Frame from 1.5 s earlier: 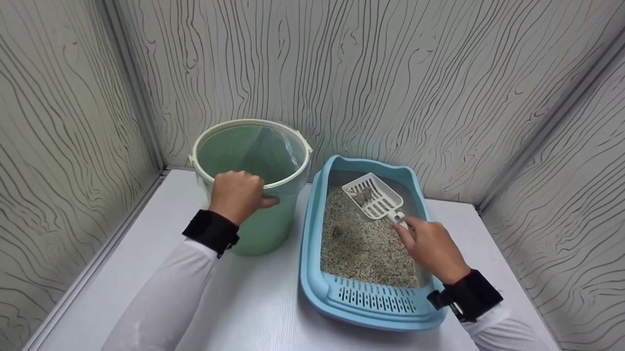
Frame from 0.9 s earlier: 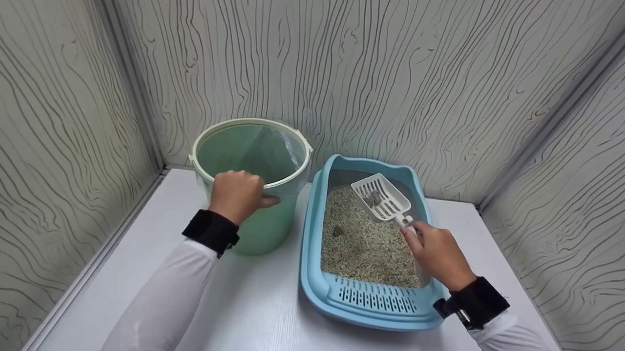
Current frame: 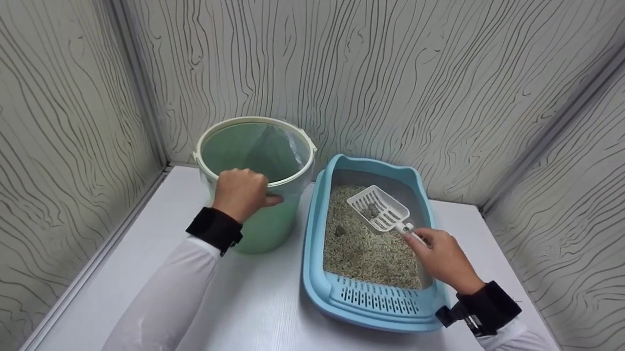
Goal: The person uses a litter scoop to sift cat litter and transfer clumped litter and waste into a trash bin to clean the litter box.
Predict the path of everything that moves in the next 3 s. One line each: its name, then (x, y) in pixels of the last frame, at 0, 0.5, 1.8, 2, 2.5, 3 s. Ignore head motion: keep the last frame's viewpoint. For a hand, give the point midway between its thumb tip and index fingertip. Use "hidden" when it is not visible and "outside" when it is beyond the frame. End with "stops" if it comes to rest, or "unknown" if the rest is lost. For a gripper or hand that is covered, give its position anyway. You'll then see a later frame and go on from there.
white slotted litter scoop: (383, 212) (383, 209) (305, 137) (295, 142) (288, 140) hidden
grey litter clump: (371, 210) (372, 209) (295, 140) (288, 147) hidden hidden
right hand: (413, 249) (412, 246) (337, 172) (326, 169) (321, 166) unknown

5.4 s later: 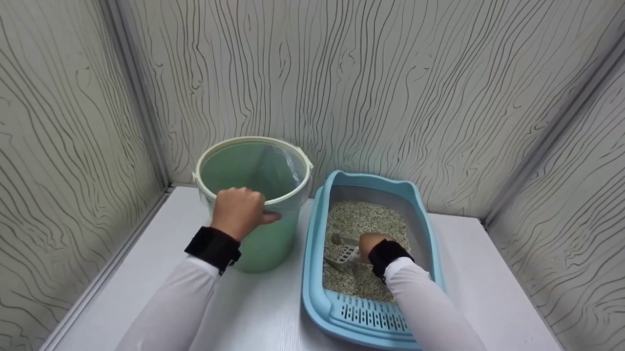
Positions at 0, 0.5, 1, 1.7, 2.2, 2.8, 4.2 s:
white slotted litter scoop: (348, 253) (347, 256) (348, 253) (369, 226) (377, 214) (376, 211) (379, 208)
grey litter clump: (336, 239) (336, 239) (337, 238) (361, 214) (369, 211) (366, 211) (364, 214)
right hand: (370, 267) (373, 270) (374, 274) (396, 260) (405, 248) (405, 243) (407, 240)

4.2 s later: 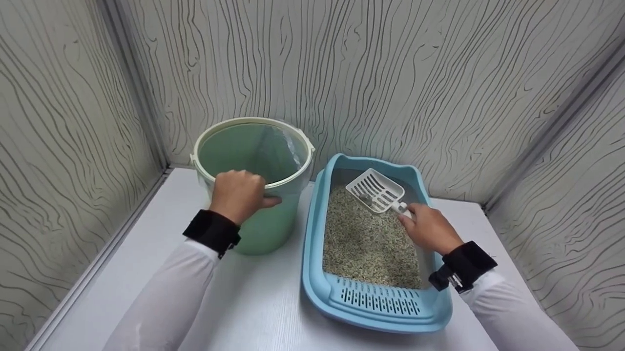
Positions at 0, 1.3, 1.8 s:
white slotted litter scoop: (381, 193) (384, 188) (374, 177)
grey litter clump: (366, 199) (378, 195) (359, 179)
right hand: (408, 225) (410, 218) (402, 206)

